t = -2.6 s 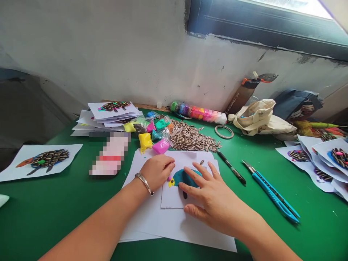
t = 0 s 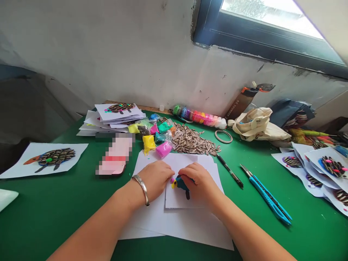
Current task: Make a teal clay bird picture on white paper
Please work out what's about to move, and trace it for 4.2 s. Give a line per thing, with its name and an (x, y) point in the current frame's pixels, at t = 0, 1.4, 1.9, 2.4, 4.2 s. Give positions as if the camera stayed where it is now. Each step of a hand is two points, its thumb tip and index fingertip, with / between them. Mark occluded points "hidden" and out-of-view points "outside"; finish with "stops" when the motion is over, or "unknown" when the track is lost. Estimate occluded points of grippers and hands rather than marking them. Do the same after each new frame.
left hand: (169, 176)/(174, 180) (167, 182)/(172, 186) stops

